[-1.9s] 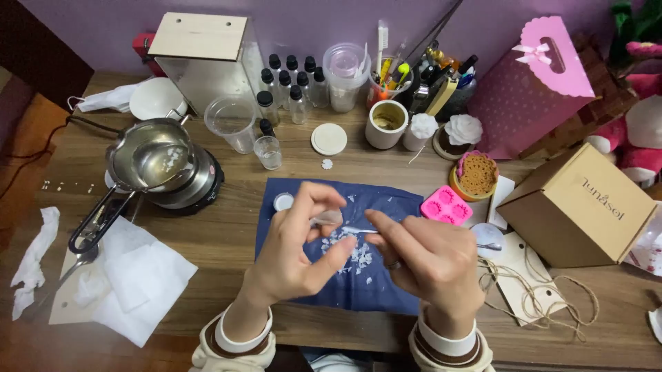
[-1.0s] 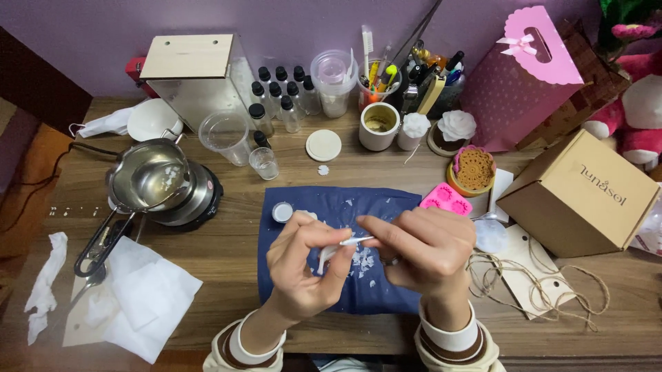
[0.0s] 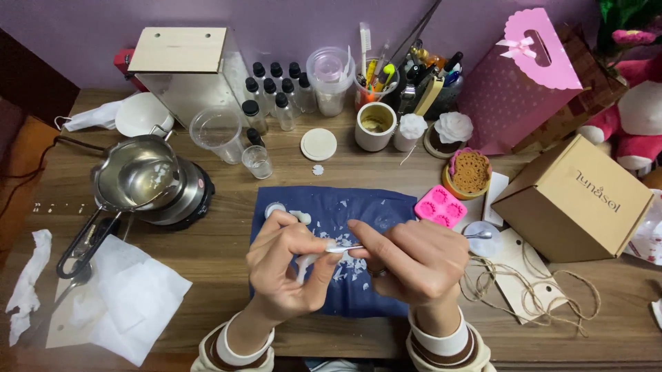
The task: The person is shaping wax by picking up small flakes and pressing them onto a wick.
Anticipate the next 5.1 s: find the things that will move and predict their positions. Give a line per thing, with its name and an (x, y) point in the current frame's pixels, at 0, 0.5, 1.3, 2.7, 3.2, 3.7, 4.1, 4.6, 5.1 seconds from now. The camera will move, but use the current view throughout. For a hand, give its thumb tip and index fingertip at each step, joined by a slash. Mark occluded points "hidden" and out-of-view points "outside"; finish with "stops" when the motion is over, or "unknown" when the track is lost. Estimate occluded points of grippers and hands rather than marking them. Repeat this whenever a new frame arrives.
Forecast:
thin metal sculpting spatula: (348, 248) (354, 238) (349, 237) (351, 240) (354, 240) (362, 222) (358, 234) (354, 236) (353, 238)
translucent white wax piece: (305, 263) (285, 245) hidden (310, 253) (317, 260) (319, 241) (304, 238) (299, 228) (311, 228)
left hand: (338, 251)/(327, 250) (309, 230)/(319, 215) (321, 230)/(327, 245) (336, 243)/(338, 234) (339, 252)/(338, 238) (332, 241)/(347, 215) (347, 238)/(342, 228) (315, 220)/(322, 206) (318, 232)/(319, 222)
right hand: (362, 245)/(351, 221) (363, 239)/(358, 213) (365, 237)/(358, 216) (358, 237)/(351, 218) (365, 236)/(354, 219) (377, 229)/(364, 206) (364, 232)/(363, 218) (365, 236)/(362, 218) (363, 238)/(360, 221)

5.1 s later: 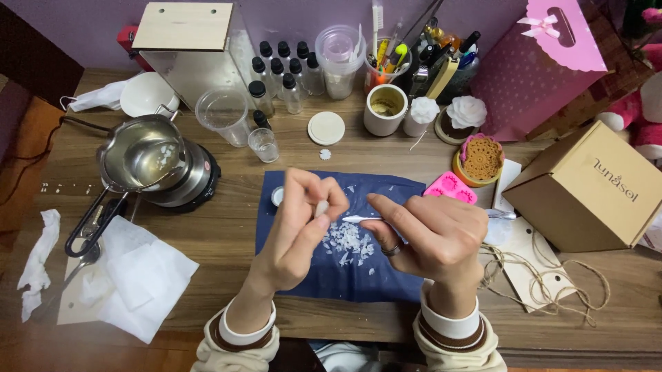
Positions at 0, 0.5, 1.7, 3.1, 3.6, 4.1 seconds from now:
thin metal sculpting spatula: (363, 219) (366, 222) (359, 240) (373, 225) (363, 227) (365, 225)
translucent white wax piece: (320, 209) hidden (323, 246) (317, 215) (304, 221) (331, 215)
left hand: (327, 212)/(328, 202) (340, 215)/(369, 212) (357, 248)/(341, 233) (330, 211)/(355, 213) (339, 219)/(339, 224) (339, 215)/(342, 173)
right hand: (373, 219)/(370, 202) (379, 219)/(372, 205) (374, 238)/(362, 217) (382, 225)/(376, 210) stops

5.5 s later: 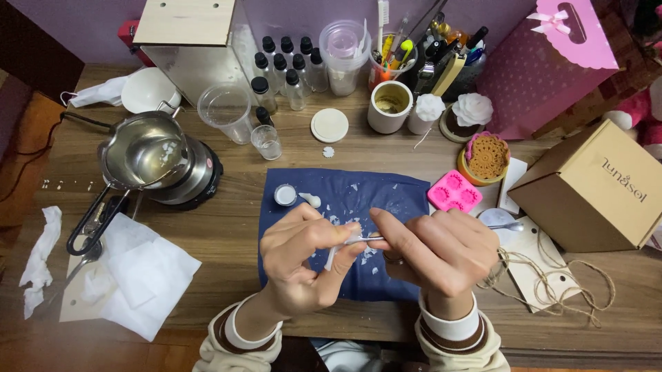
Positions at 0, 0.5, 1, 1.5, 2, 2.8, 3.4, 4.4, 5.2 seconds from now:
thin metal sculpting spatula: (366, 239) (366, 237) (362, 240) (363, 247) (405, 218) (410, 232) (374, 231) (380, 241) (404, 224)
translucent white wax piece: (333, 254) (331, 252) (324, 253) (323, 259) (337, 253) (321, 210) (345, 222) (368, 247) (336, 220)
left hand: (365, 242)/(351, 235) (362, 243)/(353, 233) (344, 239)/(344, 240) (343, 250)/(340, 255) (359, 249)/(358, 250) (328, 213)/(341, 200) (357, 220)/(367, 207) (361, 247)/(385, 233) (350, 220)/(352, 183)
right hand: (380, 243)/(375, 211) (377, 240)/(372, 211) (375, 241)/(371, 216) (370, 245)/(369, 223) (413, 229)/(404, 204) (392, 251)/(426, 232) (385, 231)/(385, 220) (388, 237)/(370, 223) (384, 236)/(419, 221)

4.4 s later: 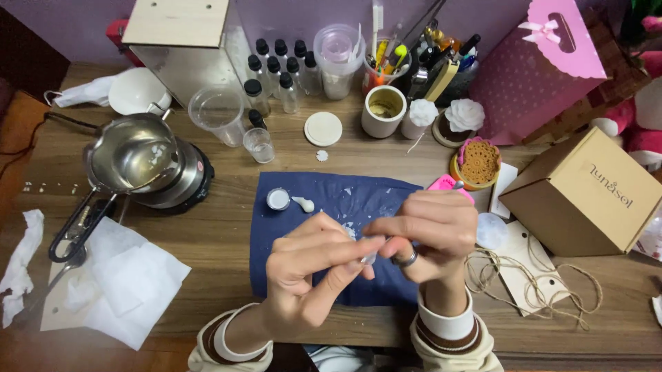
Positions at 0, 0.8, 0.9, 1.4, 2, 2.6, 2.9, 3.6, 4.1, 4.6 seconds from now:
thin metal sculpting spatula: (376, 251) (400, 232) (400, 231) (385, 233) (368, 249) (367, 252) (366, 251) (361, 255) (372, 260) (378, 253)
translucent white wax piece: (364, 257) (332, 229) (338, 227) (341, 220) (352, 246) (353, 252) (342, 246) (343, 249) (355, 263) (364, 262)
left hand: (358, 258)/(381, 243) (346, 228)/(348, 191) (353, 227)/(351, 201) (353, 225)/(362, 213) (344, 236)/(360, 240) (343, 241)/(357, 249) (336, 233)/(352, 242) (337, 235)/(350, 247) (353, 259)/(366, 262) (352, 265)/(367, 257)
right hand: (386, 248)/(366, 231) (381, 246)/(415, 229) (371, 248)/(416, 227) (380, 239)/(383, 231) (371, 249)/(367, 246) (374, 254)/(366, 244) (371, 253)/(364, 242) (367, 256)/(362, 242) (382, 264)/(364, 242) (386, 257)/(370, 234)

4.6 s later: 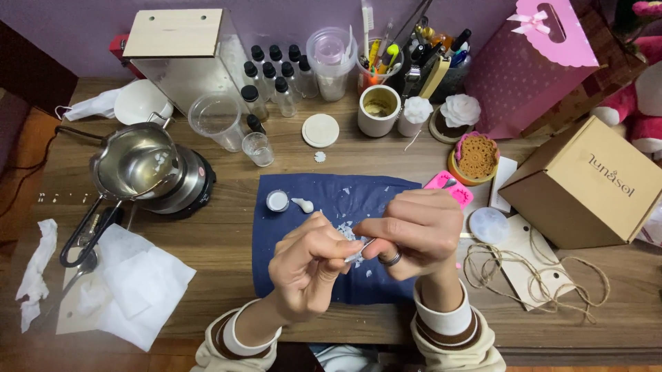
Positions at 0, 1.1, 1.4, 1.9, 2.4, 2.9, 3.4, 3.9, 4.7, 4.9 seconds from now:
thin metal sculpting spatula: (364, 246) (385, 221) (358, 228) (357, 251) (367, 254) (366, 247) (358, 258) (365, 257) (353, 242) (355, 242)
translucent white wax piece: (352, 255) (323, 218) (332, 217) (339, 244) (351, 261) (331, 240) (335, 254) (352, 266) (330, 239) (331, 239)
left hand: (338, 258)/(355, 251) (332, 219)/(329, 213) (333, 222)/(338, 205) (334, 240)/(356, 237) (341, 255)/(362, 255) (332, 245)/(343, 210) (325, 251)/(343, 247) (340, 264)/(358, 261) (319, 235)/(337, 235) (320, 233)/(338, 235)
right hand: (370, 250)/(359, 229) (368, 230)/(384, 227) (363, 224)/(365, 227) (359, 253)/(355, 245) (366, 255)/(358, 238) (368, 246)/(362, 232) (362, 258)/(355, 237) (370, 260)/(359, 236) (355, 244)/(352, 226) (356, 241)/(353, 228)

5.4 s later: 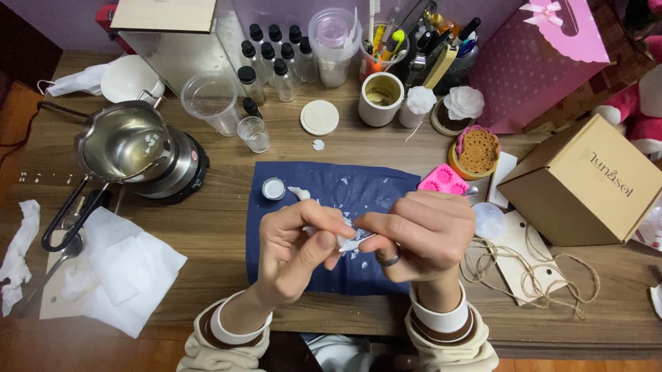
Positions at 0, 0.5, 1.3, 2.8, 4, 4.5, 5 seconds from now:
translucent white wax piece: (340, 241) (350, 251) (355, 250) (330, 217) (341, 238) stops
left hand: (335, 233)/(352, 235) (340, 249)/(355, 244) (344, 252)/(360, 244) (328, 213)/(340, 213) (330, 235)/(351, 231) (337, 231)/(359, 228) (334, 235)/(354, 232)
right hand: (360, 246)/(362, 230) (369, 249)/(359, 227) (371, 244)/(360, 223) (376, 222)/(368, 229) (364, 241)/(361, 226) (372, 233)/(365, 220) (368, 240)/(364, 226)

